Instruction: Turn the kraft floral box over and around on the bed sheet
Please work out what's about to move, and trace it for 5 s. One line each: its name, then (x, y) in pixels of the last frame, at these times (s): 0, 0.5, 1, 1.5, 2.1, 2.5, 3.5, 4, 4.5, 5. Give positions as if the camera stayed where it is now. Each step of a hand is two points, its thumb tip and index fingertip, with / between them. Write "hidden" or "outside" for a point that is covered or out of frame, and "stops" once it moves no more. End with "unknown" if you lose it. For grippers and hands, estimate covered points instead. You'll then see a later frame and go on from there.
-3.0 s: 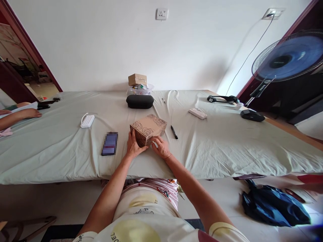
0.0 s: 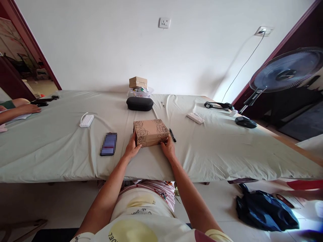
kraft floral cardboard box: (151, 132) (151, 132) (151, 140) (151, 136) (149, 130) stops
left hand: (140, 145)/(136, 130) (141, 146)/(136, 130) (137, 155)/(133, 139) (137, 142)/(129, 131) (141, 131)/(143, 127) (142, 136)/(147, 128) (139, 138)/(137, 127) (136, 139)/(134, 133) stops
right hand: (162, 143)/(165, 134) (162, 143)/(164, 135) (162, 154)/(165, 147) (165, 142)/(171, 133) (161, 127)/(163, 123) (155, 130)/(154, 122) (160, 138)/(160, 126) (160, 141)/(163, 128) unknown

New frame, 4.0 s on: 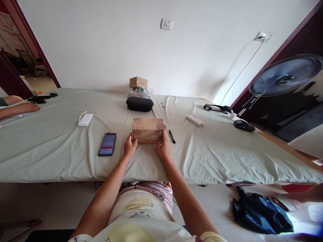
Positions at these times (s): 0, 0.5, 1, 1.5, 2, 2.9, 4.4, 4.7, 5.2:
left hand: (136, 139)/(134, 134) (137, 141)/(133, 134) (135, 141)/(133, 134) (136, 140)/(133, 134) (132, 135)/(131, 133) (144, 143)/(142, 134) (133, 136)/(135, 135) (131, 136)/(131, 134) (137, 138)/(134, 133)

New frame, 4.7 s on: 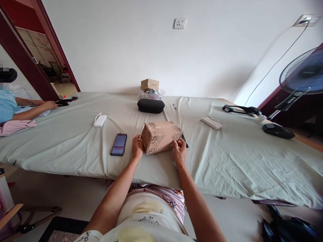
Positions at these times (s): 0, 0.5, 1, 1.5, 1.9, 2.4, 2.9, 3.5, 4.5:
left hand: (141, 138)/(141, 136) (147, 140)/(144, 135) stops
right hand: (175, 140)/(177, 139) (171, 141)/(175, 142) (172, 146)/(172, 142) stops

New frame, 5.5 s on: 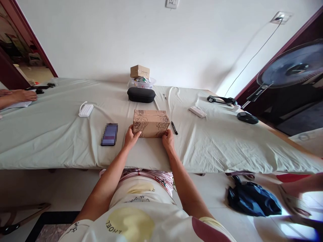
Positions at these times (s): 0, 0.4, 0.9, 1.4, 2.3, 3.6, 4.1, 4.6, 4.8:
left hand: (139, 132)/(135, 125) (139, 132)/(135, 125) (138, 131)/(135, 127) (140, 127)/(129, 117) (146, 120)/(146, 120) (136, 131)/(132, 121) stops
right hand: (164, 136)/(163, 131) (163, 136)/(163, 131) (162, 134)/(163, 132) (166, 129)/(173, 123) (165, 121)/(167, 114) (159, 132)/(159, 127) stops

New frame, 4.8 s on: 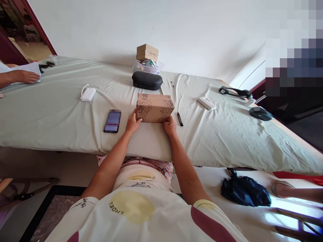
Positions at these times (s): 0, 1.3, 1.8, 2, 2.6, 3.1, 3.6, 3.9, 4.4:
left hand: (140, 119)/(137, 108) (137, 112)/(138, 111) (140, 114)/(131, 105) (145, 116)/(141, 107) (147, 119)/(147, 110) (146, 118)/(143, 107) (141, 115)/(141, 111) (143, 118)/(140, 106) (141, 119)/(139, 110)
right hand: (164, 122)/(164, 116) (174, 115)/(175, 111) (160, 120)/(159, 115) (152, 125)/(149, 117) (167, 115)/(168, 114) (164, 117)/(164, 119) (166, 117)/(164, 116) (162, 118)/(162, 116) (158, 122)/(159, 118)

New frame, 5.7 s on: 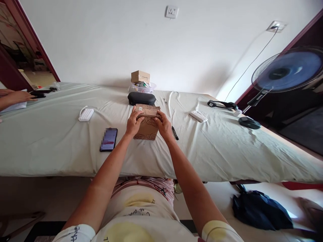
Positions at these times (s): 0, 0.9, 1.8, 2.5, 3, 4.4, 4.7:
left hand: (143, 116)/(144, 112) (143, 116)/(144, 113) (143, 133)/(135, 121) (142, 134)/(136, 124) stops
right hand: (156, 118)/(157, 111) (157, 117)/(157, 110) (152, 136)/(156, 124) (152, 139)/(153, 132) stops

